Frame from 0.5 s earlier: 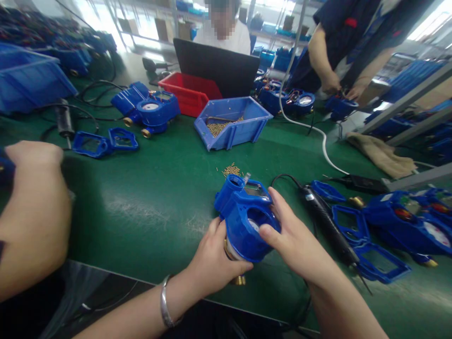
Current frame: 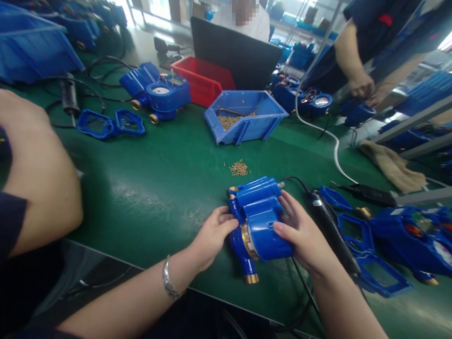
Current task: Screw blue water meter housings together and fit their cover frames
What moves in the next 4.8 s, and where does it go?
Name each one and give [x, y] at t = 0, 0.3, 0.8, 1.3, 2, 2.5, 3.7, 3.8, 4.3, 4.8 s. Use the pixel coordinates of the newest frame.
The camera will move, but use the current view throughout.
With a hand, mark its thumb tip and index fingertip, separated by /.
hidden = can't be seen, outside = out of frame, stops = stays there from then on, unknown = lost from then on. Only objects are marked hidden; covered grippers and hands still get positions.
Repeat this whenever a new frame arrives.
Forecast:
blue water meter with brass fittings: [259, 225] [264, 228] [272, 240] [277, 241] [283, 242] [277, 244] [293, 246] [292, 244] [283, 246] [282, 256]
left hand: [237, 219]/[233, 207] [250, 218]/[247, 205] [257, 222]/[252, 203] [263, 226]/[259, 203] [281, 227]/[274, 205] [275, 226]/[270, 207] [275, 236]/[274, 213] [272, 233]/[272, 211] [272, 231]/[268, 208] [276, 239]/[271, 210]
right hand: [272, 219]/[279, 190] [285, 234]/[281, 199] [286, 253]/[283, 222] [293, 259]/[284, 226] [297, 243]/[281, 220] [298, 247]/[279, 225] [301, 273]/[305, 246] [298, 272]/[302, 246] [296, 262]/[290, 235] [303, 253]/[286, 239]

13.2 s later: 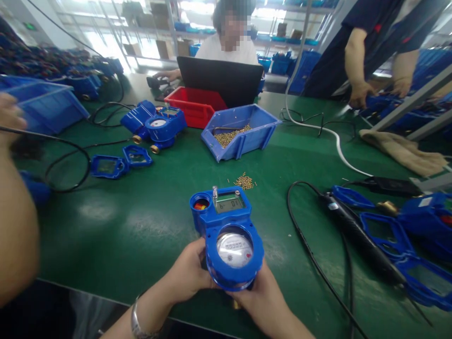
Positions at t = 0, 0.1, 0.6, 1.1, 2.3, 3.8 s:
blue water meter with brass fittings: [229, 239] [226, 239] [224, 240] [226, 240] [255, 231] [255, 260]
left hand: [235, 291]/[234, 243] [233, 288]/[232, 243] [237, 287]/[227, 246] [241, 284]/[228, 244] [239, 232]/[237, 219] [249, 251]/[238, 234]
right hand: [224, 287]/[237, 237] [220, 281]/[237, 237] [221, 274]/[241, 238] [258, 268]/[264, 216] [266, 224]/[273, 200] [273, 257]/[263, 242]

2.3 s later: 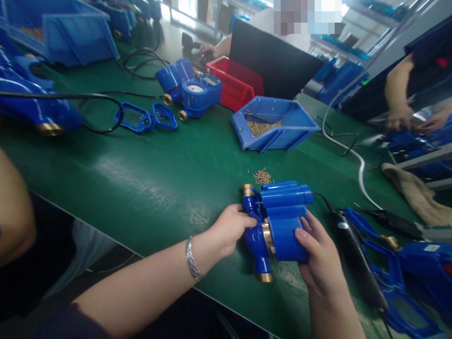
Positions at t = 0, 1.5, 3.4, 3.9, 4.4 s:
blue water meter with brass fittings: [275, 227] [271, 253] [306, 264] [303, 263] [221, 189]
left hand: [259, 223]/[259, 211] [278, 244]/[264, 225] outside/[279, 223] outside/[276, 229] [187, 167]/[214, 173]
right hand: [294, 224]/[297, 204] [287, 255]/[275, 239] unknown

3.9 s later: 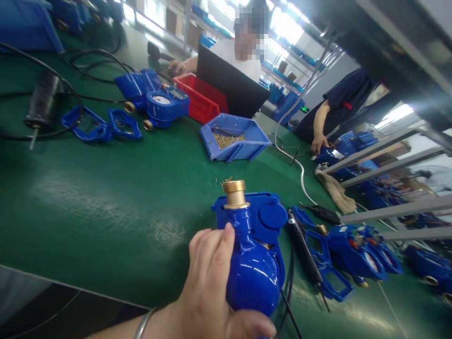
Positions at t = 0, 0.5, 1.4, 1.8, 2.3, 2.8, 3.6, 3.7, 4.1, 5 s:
blue water meter with brass fittings: [251, 254] [183, 200] [140, 174] [146, 179] [148, 177] [151, 177] [150, 183] [149, 182] [143, 183] [150, 182]
left hand: [265, 323]/[231, 229] [147, 182]/[178, 185] [126, 155]/[125, 144] [140, 167]/[127, 139] [133, 162]/[137, 144] [130, 149]/[135, 144] [131, 152]/[132, 138] [130, 151]/[131, 139] [123, 150]/[131, 137] [126, 150]/[129, 137]

